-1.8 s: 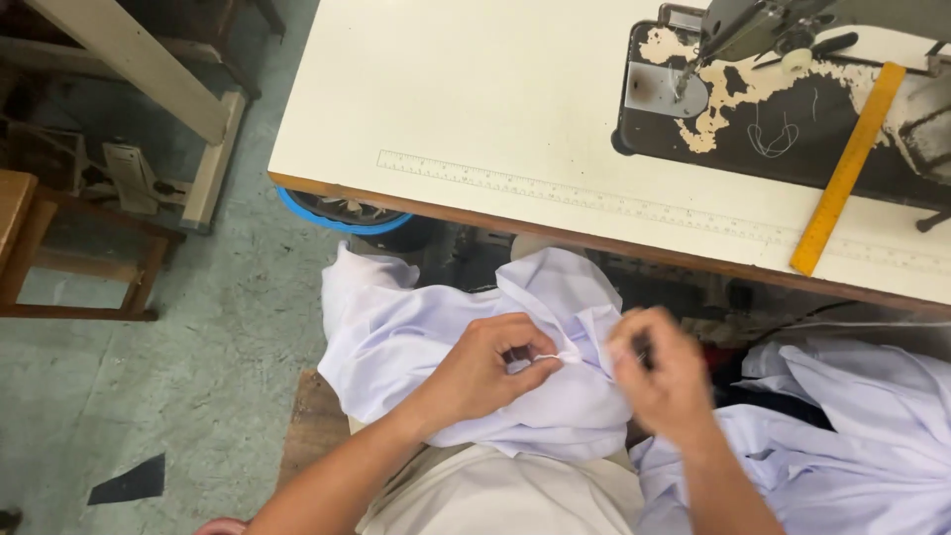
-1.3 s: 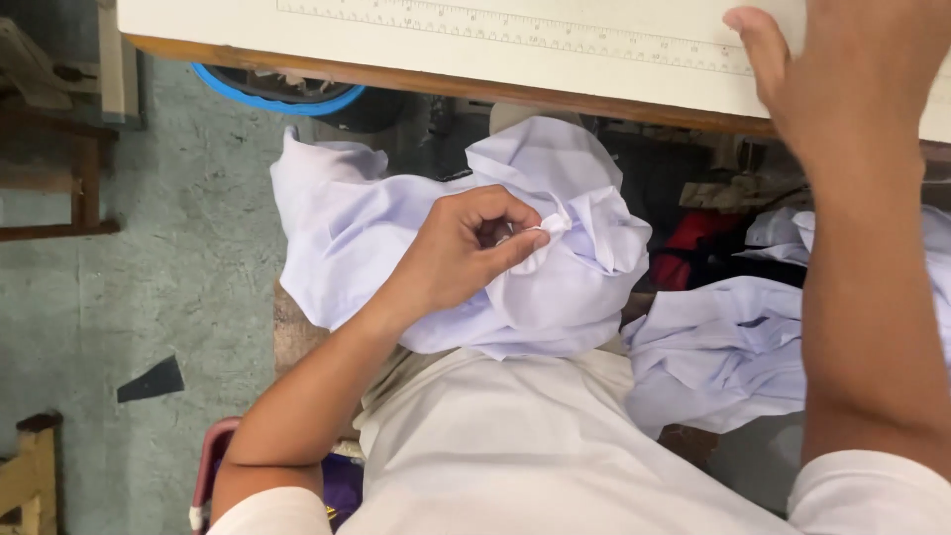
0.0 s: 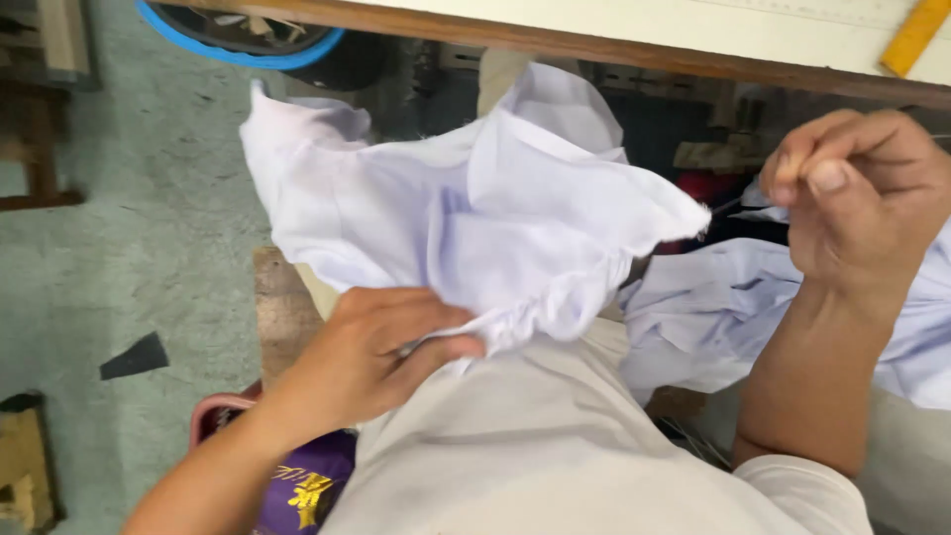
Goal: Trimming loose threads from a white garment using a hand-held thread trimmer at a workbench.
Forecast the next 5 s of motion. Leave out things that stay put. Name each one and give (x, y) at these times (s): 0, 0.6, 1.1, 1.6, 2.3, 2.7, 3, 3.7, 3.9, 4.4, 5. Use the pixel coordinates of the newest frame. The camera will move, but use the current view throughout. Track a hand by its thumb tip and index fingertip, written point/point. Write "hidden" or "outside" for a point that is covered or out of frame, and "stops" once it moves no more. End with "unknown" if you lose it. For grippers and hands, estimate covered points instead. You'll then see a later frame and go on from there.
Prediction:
white garment with round emblem: (475, 215) (486, 189) (516, 205) (469, 242) (474, 204) (477, 209) (488, 201) (481, 263) (468, 229) stops
left hand: (478, 334)/(474, 313) (583, 245)/(578, 233) (488, 217)/(493, 207) (363, 362)/(348, 347) (531, 271)/(517, 246) (482, 287)/(488, 278) (524, 284)/(511, 252) (336, 329)/(332, 325) (385, 291)/(385, 274) (420, 273)/(424, 271) (460, 251)/(455, 233)
right hand: (785, 206)/(791, 200) (715, 215)/(718, 218) (748, 296)/(746, 287) (678, 273)/(688, 269) (680, 224)/(696, 223) (669, 217)/(674, 227) (729, 208)/(732, 216) (627, 265)/(636, 261) (603, 262)/(609, 266) (600, 235)/(605, 239) (622, 215)/(627, 220)

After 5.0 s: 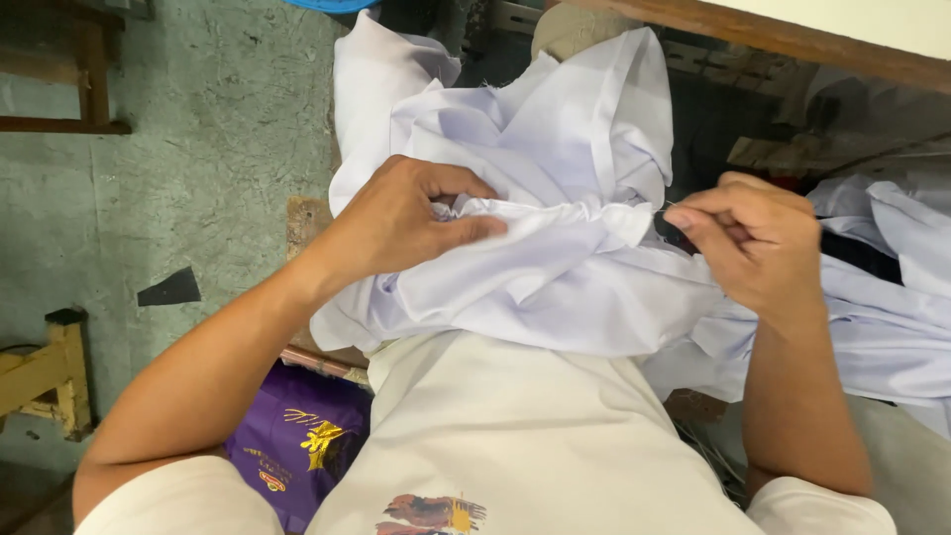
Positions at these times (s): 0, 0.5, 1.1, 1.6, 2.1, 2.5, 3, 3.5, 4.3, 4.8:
white garment with round emblem: (513, 201) (526, 206) (534, 196) (508, 199) (506, 199) (537, 255) (522, 230) (523, 226) (560, 231) (588, 217)
left hand: (496, 223)/(492, 204) (573, 218)/(574, 215) (512, 239)/(506, 173) (450, 190)/(458, 184) (461, 220)/(450, 195) (484, 339)/(500, 324) (500, 212)/(504, 176) (506, 183)/(502, 179) (576, 208)/(596, 202) (583, 252)/(620, 154)
right hand: (673, 205)/(678, 210) (707, 202)/(709, 208) (758, 203)/(755, 212) (701, 182)/(708, 201) (533, 198)/(534, 183) (704, 279)/(720, 280) (598, 217)/(596, 218) (608, 201)/(601, 215) outside outside

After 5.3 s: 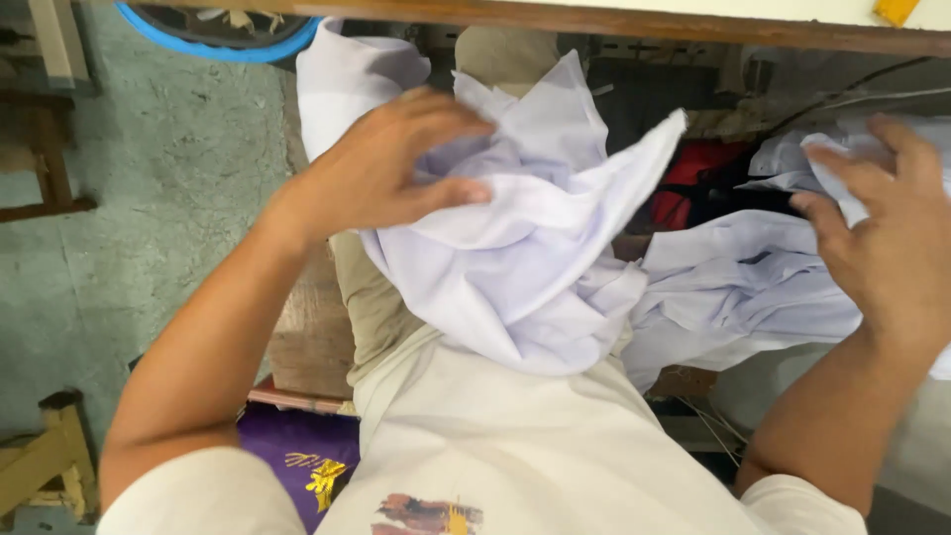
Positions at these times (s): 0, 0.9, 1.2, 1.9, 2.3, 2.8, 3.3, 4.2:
white garment with round emblem: (505, 223) (492, 193) (484, 190) (468, 209) (472, 207) (458, 196) (458, 203) (462, 213)
black thread snips: hidden hidden hidden (561, 117) (567, 123) (557, 159) (547, 167) (579, 172)
left hand: (487, 199)/(496, 135) (476, 144)/(487, 134) (458, 146)/(474, 145) (463, 147)/(475, 151) (485, 151)/(490, 143) (480, 130)/(491, 124) (485, 146)/(500, 132) (485, 146)/(484, 151)
right hand: (801, 192)/(816, 150) outside unknown

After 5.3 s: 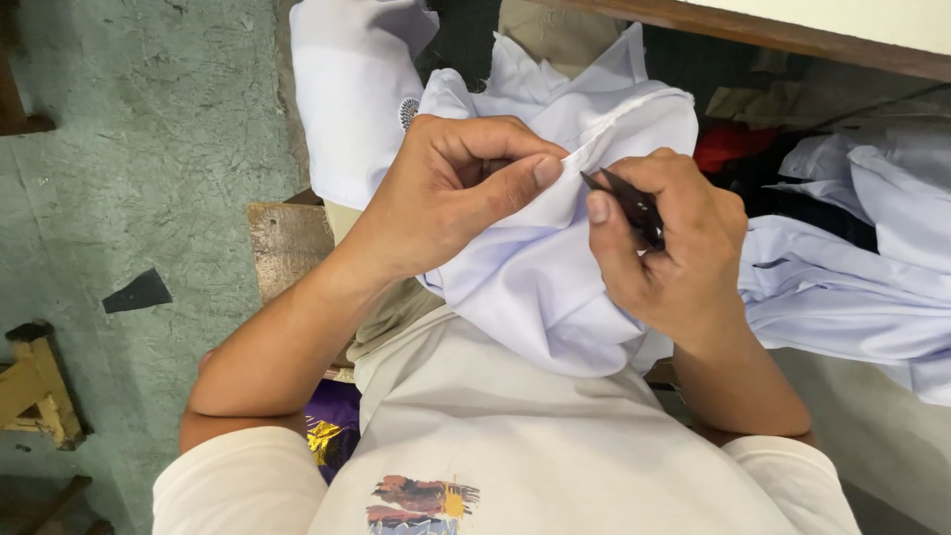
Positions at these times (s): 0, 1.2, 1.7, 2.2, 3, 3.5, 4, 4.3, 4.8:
white garment with round emblem: (513, 238) (517, 241) (523, 250) (526, 261) (536, 248) (537, 262) (543, 256) (539, 255) (567, 223)
black thread snips: (632, 205) (621, 212) (657, 230) (669, 216) (724, 170) (672, 253) (655, 223) (640, 272) (837, 172)
left hand: (555, 167)/(571, 173) (568, 177)/(567, 188) (572, 176)/(572, 196) (590, 186)/(587, 201) (580, 164)/(564, 188) (602, 187)/(594, 209) (586, 182)/(578, 200) (588, 202)/(593, 210) (549, 184)/(546, 165)
right hand: (600, 193)/(613, 187) (588, 198)/(597, 200) (579, 210)/(615, 187) (593, 208)/(627, 198) (673, 146)/(698, 159) (620, 229)/(625, 232) (593, 208)/(609, 183) (608, 240)/(610, 229) (730, 149)/(736, 143)

